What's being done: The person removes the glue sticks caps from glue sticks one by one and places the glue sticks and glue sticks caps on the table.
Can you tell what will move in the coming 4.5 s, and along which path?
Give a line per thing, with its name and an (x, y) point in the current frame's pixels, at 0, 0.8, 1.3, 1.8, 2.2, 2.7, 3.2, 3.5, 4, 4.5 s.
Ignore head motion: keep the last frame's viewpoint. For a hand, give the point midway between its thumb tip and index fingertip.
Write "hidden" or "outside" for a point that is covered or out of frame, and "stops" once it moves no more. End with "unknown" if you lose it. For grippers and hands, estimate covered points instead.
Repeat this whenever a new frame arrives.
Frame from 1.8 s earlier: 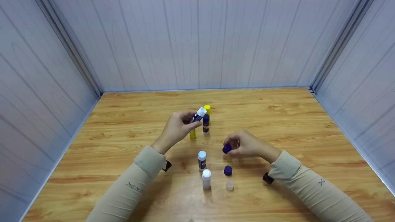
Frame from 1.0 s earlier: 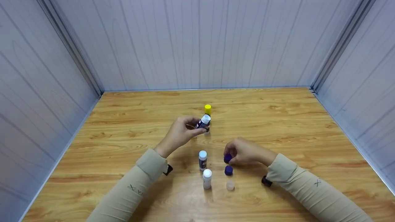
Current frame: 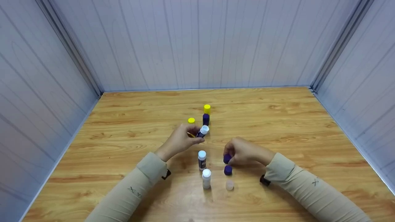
dark purple glue stick: (202, 133) (202, 142) (202, 144) stops
left hand: (203, 136) (203, 144) (201, 146) (202, 146) (202, 146) (201, 146) (201, 147) (196, 145) (189, 132) (192, 128)
right hand: (226, 161) (226, 161) (226, 161) (227, 161) (226, 161) (225, 159) (224, 158) (225, 156) (227, 147) (226, 140)

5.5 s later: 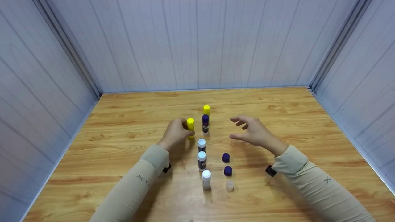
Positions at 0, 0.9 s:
yellow glue stick: (191, 131) (186, 117)
yellow glue stick cap: (190, 121) (189, 109)
left hand: (191, 129) (186, 119)
right hand: (228, 126) (226, 115)

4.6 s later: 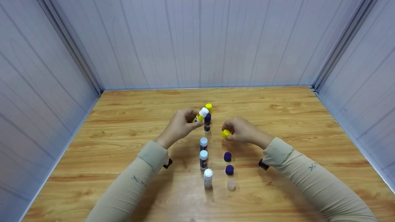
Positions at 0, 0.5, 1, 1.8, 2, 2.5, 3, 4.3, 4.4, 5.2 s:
yellow glue stick: (201, 116) (200, 117) (199, 122) (201, 131) (202, 133) stops
yellow glue stick cap: (226, 133) (226, 141) stops
left hand: (201, 119) (200, 120) (199, 125) (201, 134) (202, 136) (202, 138) (201, 139) (201, 139) (201, 139) (193, 131)
right hand: (223, 135) (223, 142) (224, 145) (223, 144) (223, 144) (223, 144) (220, 132) (204, 121) (204, 121) (207, 115)

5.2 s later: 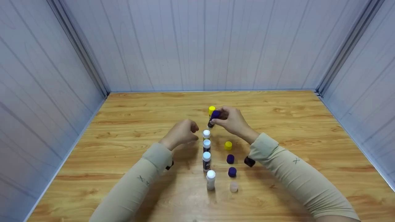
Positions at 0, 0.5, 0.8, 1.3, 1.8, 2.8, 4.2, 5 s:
dark purple glue stick: (212, 122) (211, 117) (212, 116) (214, 116) (215, 117) (215, 118) (201, 111) (202, 112)
purple glue stick cap: (216, 114) (221, 111) (224, 109) (225, 110) (225, 114) (225, 115) (230, 123) (228, 132)
left hand: (196, 133) (204, 114) (212, 116) (215, 117) (213, 118) (213, 119) (200, 113) (201, 114)
right hand: (211, 117) (215, 113) (217, 111) (218, 112) (219, 114) (221, 116) (227, 123) (226, 134)

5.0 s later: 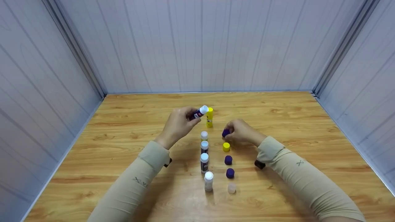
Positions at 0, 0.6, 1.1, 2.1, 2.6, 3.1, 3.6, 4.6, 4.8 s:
dark purple glue stick: (199, 113) (200, 114) (199, 114) (201, 121) (204, 126) stops
left hand: (199, 115) (199, 117) (199, 116) (201, 124) (203, 129) stops
right hand: (223, 135) (222, 137) (222, 138) (222, 138) (221, 137) (221, 137) (222, 132) (219, 122) (216, 119)

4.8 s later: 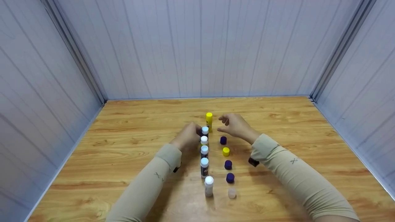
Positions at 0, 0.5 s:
right hand: (216, 124) (211, 118)

